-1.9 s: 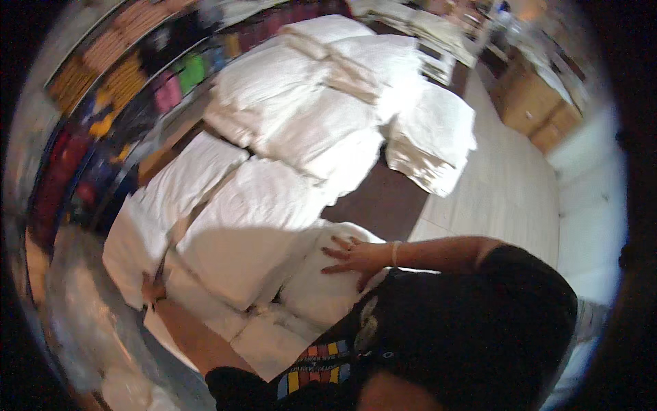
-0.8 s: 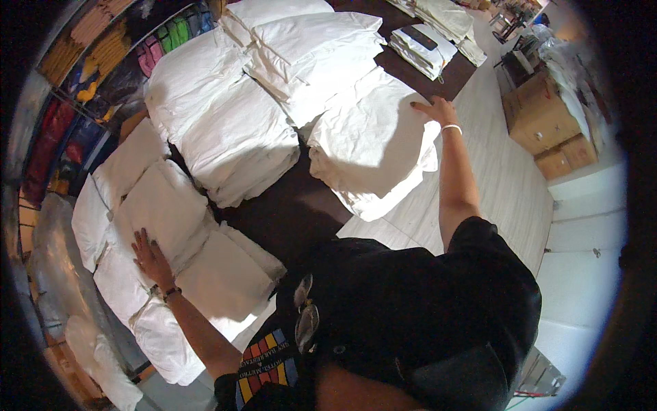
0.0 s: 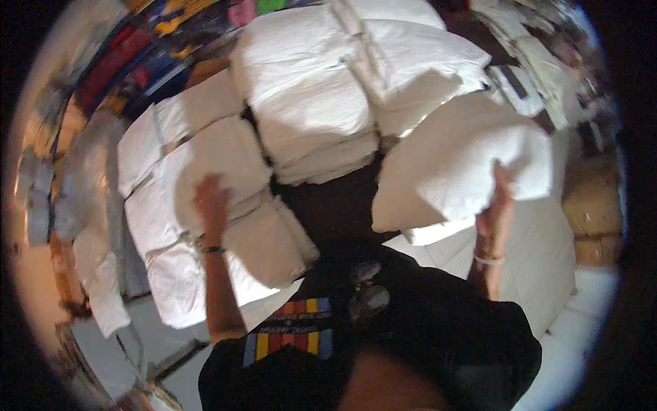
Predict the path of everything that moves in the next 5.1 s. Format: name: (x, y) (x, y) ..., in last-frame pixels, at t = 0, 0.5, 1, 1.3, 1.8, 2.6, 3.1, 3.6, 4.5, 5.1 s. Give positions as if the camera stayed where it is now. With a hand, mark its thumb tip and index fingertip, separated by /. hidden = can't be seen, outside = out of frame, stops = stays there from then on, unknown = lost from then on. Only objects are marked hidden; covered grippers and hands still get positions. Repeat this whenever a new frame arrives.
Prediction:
folded white linen: (460, 164) (180, 133) (182, 95) (196, 109) (204, 101) (199, 106) (199, 106) (199, 106) hidden hidden
folded white linen: hidden (438, 176) (438, 176) (438, 176) (438, 176) (438, 176) (441, 173) (412, 145) (200, 103) (203, 102)
left hand: (231, 194)/(225, 180) (197, 120)/(206, 106) (181, 109)/(182, 108) (188, 128)/(179, 128) (187, 121)/(181, 120) (235, 156)/(223, 138) (246, 184)/(228, 165) (353, 198)/(370, 159) (208, 131)/(196, 132) (205, 128)/(199, 119)
right hand: (499, 171)/(493, 161) (297, 195)/(282, 172) (315, 202)/(309, 194) (306, 208)/(300, 199) (306, 227)/(303, 216) (430, 148)/(433, 127) (441, 157)/(435, 131) (397, 155)/(354, 127) (323, 224)/(316, 209) (423, 159)/(416, 145)

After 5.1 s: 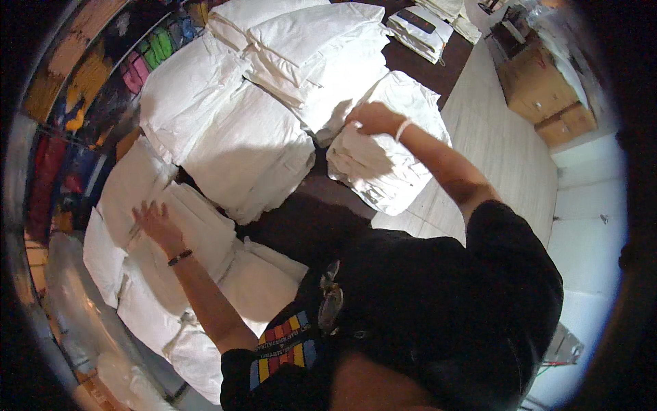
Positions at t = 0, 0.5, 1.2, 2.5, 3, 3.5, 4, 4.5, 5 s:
folded white linen: (390, 144) (389, 145) (330, 141) (103, 225) (130, 181) (128, 188) (122, 188) stops
left hand: (149, 208)/(139, 202) (298, 197)/(279, 178) (219, 161)/(196, 132) (96, 245)/(95, 229) (117, 200)/(118, 199) (122, 207)/(119, 209) (296, 182)/(300, 164) (307, 65)/(279, 47) (272, 35)/(246, 35)
right hand: (362, 134)/(349, 124) (392, 124)/(381, 109) (346, 94)/(324, 76) (209, 197)/(203, 185) (281, 227)/(282, 230) (350, 169)/(350, 164) (417, 108)/(430, 103) (375, 152)/(373, 129) (376, 152)/(372, 130)

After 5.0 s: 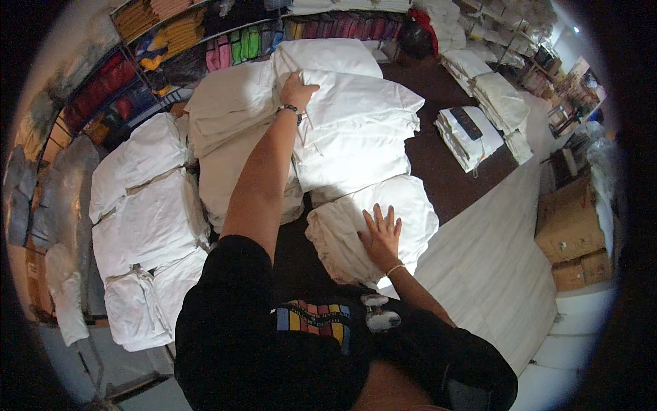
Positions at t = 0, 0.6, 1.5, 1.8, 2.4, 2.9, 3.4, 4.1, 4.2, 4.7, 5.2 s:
folded white linen: (359, 101) (381, 134) (107, 178) (152, 218) (154, 216) stops
folded white linen: (232, 95) (232, 95) (232, 95) (232, 95) (232, 95) (232, 95) (228, 94) (230, 60) (218, 82) (151, 189) (143, 136)
left hand: (319, 88)/(300, 78) (343, 117)/(349, 95) (76, 238)/(97, 204) (124, 233)/(124, 227) (125, 223)/(109, 201) (164, 217)/(150, 201) (167, 223)/(154, 207) (166, 222)/(152, 207) (168, 212)/(159, 196) (149, 181)/(152, 170) (134, 148)/(139, 146)
right hand: (362, 233)/(367, 212) (416, 174)/(448, 117) (130, 201)/(110, 196) (174, 231)/(168, 208) (191, 213)/(188, 200) (244, 131)/(247, 118) (224, 116)/(225, 86) (272, 31)/(271, 40) (263, 42)/(261, 51) (242, 174)/(244, 149) (255, 208)/(240, 172)

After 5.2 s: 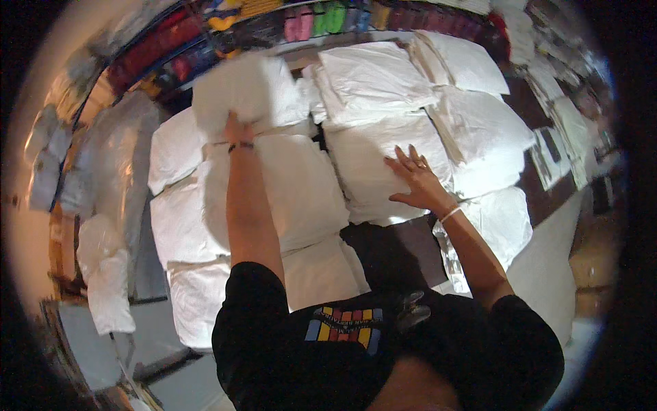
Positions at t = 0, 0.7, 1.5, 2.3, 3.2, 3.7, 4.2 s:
folded white linen: (246, 95) (259, 106) stops
folded white linen: (480, 125) (480, 125) (477, 128) (292, 154) (271, 180) (267, 183) (338, 172)
folded white linen: hidden hidden hidden (483, 135) (483, 135) (483, 135) (497, 161)
left hand: (226, 108)/(230, 107) (373, 189)/(371, 152) (371, 197)/(372, 164) (217, 174)/(239, 124) (250, 203)/(253, 188) (249, 202)/(259, 187) (438, 245)/(403, 200)
right hand: (395, 199)/(387, 158) (410, 179)/(402, 157) (482, 133)/(476, 112) (392, 315)/(373, 300) (463, 165)/(459, 140) (477, 144)/(469, 119) (511, 167)/(511, 138)

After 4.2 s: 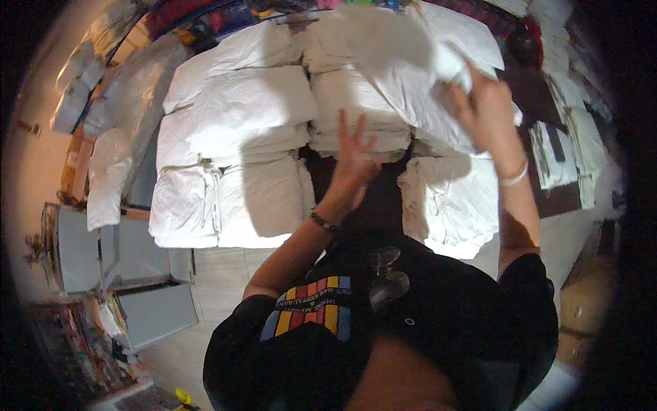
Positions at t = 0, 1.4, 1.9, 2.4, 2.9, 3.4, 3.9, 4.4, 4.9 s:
folded white linen: (416, 72) (239, 100) (240, 103) (236, 108) stops
folded white linen: hidden (459, 101) (459, 102) (406, 99) (361, 158) (373, 147) (421, 143) (362, 147) (171, 182)
left hand: (360, 156)/(344, 119) (230, 117)/(234, 113) (237, 130)/(233, 127) (335, 129)/(350, 115) (292, 148)/(297, 135) (329, 107)/(329, 98) (385, 128)/(393, 92) (365, 142)/(364, 129) (140, 191)/(143, 179)
right hand: (445, 89)/(446, 62) (460, 140)/(451, 103) (472, 115)/(459, 87) (468, 76)/(446, 73) (398, 136)/(389, 127) (410, 134)/(413, 121) (464, 135)/(460, 129) (385, 224)/(361, 178) (388, 172)/(383, 143)

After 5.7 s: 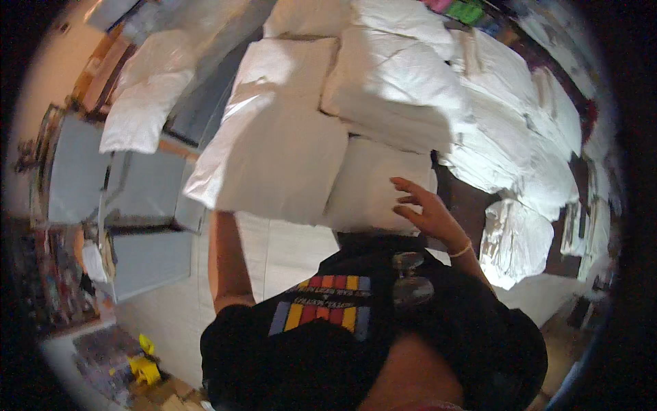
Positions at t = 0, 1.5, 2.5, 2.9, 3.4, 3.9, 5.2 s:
folded white linen: (549, 175) (547, 168) (581, 162) (476, 65) outside (281, 63) (284, 59)
folded white linen: hidden hidden (558, 191) (558, 191) (558, 191) (558, 191) (536, 169)
left hand: (221, 172)/(221, 166) (264, 145)/(247, 132) (313, 149)/(294, 132) (448, 79)/(445, 63) (222, 13)/(227, 3) (256, 82)/(262, 81) (295, 139)/(287, 122)
right hand: (398, 210)/(394, 181) (554, 173)/(552, 183) (581, 160)/(580, 157) (495, 99)/(488, 78) (425, 132)/(422, 114) (424, 154)/(421, 139) (543, 173)/(536, 182)

